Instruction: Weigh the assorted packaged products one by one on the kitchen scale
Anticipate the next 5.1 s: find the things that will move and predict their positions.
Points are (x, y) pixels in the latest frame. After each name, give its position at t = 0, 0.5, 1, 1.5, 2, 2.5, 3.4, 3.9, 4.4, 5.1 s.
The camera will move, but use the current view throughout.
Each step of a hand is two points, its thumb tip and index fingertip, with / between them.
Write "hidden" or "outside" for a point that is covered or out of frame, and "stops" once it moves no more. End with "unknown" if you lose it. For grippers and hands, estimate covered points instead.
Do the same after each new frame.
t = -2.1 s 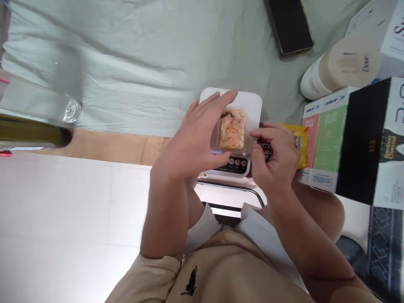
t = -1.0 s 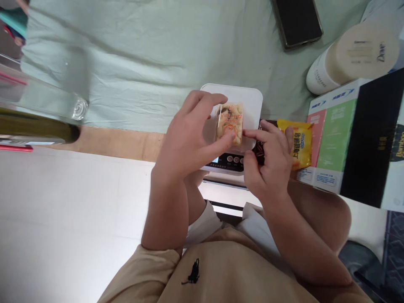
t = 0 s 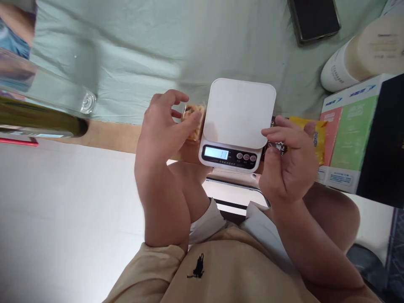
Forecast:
brown cocoa biscuit packet: (276, 145) (276, 145) (276, 145) (276, 145) (276, 145) (300, 143) (253, 121) (243, 124) (239, 120) (240, 122)
left hand: (196, 117)/(189, 102) (197, 109)/(191, 95) (270, 153)/(288, 134) (267, 147)/(298, 126) (269, 149)/(292, 128) (272, 157)/(290, 130) (241, 141)/(255, 99) (241, 125)/(243, 81) (197, 112)/(203, 121) (222, 115)/(225, 116)
right hand: (271, 148)/(261, 142) (290, 165)/(287, 167) (290, 203)/(286, 213) (292, 182)/(293, 178) (291, 184)/(292, 182) (293, 185)/(295, 183) (283, 183)/(284, 184) (281, 164)/(277, 164) (263, 134)/(262, 123) (264, 133)/(260, 120)

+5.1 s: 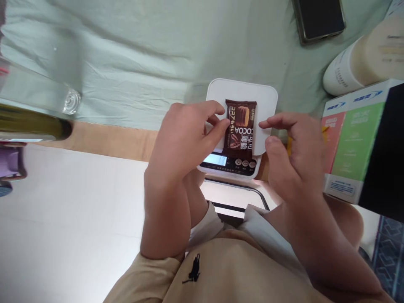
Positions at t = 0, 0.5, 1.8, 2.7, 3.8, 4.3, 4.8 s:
brown cocoa biscuit packet: (241, 129) (241, 120) (159, 118) (166, 123) stops
yellow soap packet: (290, 145) (290, 145) (290, 145) (290, 145) (304, 142) (295, 150) (305, 143)
left hand: (221, 120)/(224, 120) (233, 121)/(233, 113) (152, 113)/(151, 101) (159, 106)/(168, 115) (328, 170)/(321, 139) (316, 174)/(323, 150) (323, 168)/(334, 146)
right hand: (266, 140)/(261, 126) (256, 149)/(257, 121) (260, 155)/(260, 132) (268, 158)/(265, 136) unknown

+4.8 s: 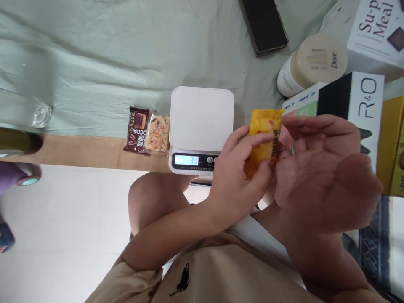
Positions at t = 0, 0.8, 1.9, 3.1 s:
yellow soap packet: (264, 141) (202, 116) (200, 122) (89, 109)
right hand: (343, 158)/(287, 130) (221, 146)/(208, 125) (239, 143)/(222, 123) (236, 145)/(220, 132)

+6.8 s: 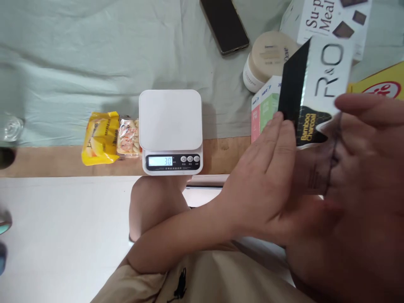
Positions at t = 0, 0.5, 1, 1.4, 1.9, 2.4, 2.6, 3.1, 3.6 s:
black and silver R&O toothpaste box: (314, 114) (152, 100) (140, 116) (140, 116) (140, 116) (160, 115) (144, 100) (64, 86) (104, 101)

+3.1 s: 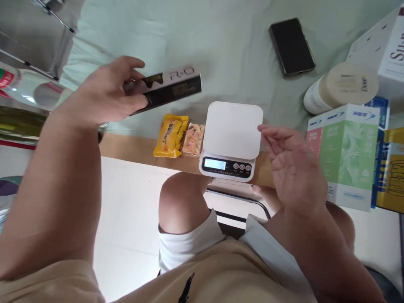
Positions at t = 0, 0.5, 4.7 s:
black and silver R&O toothpaste box: (158, 88) (175, 102) hidden
green toothpaste box: (353, 156) (353, 156) (175, 99)
left hand: (140, 98)/(143, 64) (157, 105)/(165, 86) (119, 72)/(122, 77)
right hand: (289, 143)/(266, 134) (287, 138)/(261, 130) (209, 101)/(208, 94)

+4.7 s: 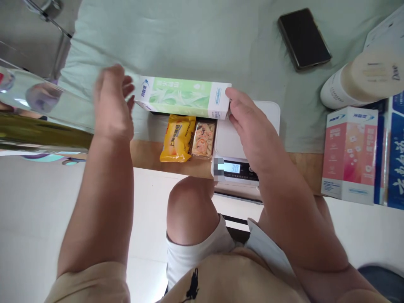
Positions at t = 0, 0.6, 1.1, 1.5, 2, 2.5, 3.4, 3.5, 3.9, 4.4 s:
green toothpaste box: (183, 97) (176, 93) (168, 90) stops
pink toothpaste box: (349, 154) (349, 154) (360, 150) (366, 148) (350, 148) (399, 119) (272, 113) stops
left hand: (121, 70)/(125, 75) (143, 74)/(130, 74) (209, 82)/(221, 81) (365, 163)/(343, 133) (346, 167)/(334, 132) (403, 139)/(400, 93) (218, 81)/(236, 101) (241, 100)/(238, 87) (234, 115)/(241, 132) (259, 115)/(275, 126)
right hand: (226, 95)/(219, 90) (233, 71)/(209, 72) outside outside outside unknown

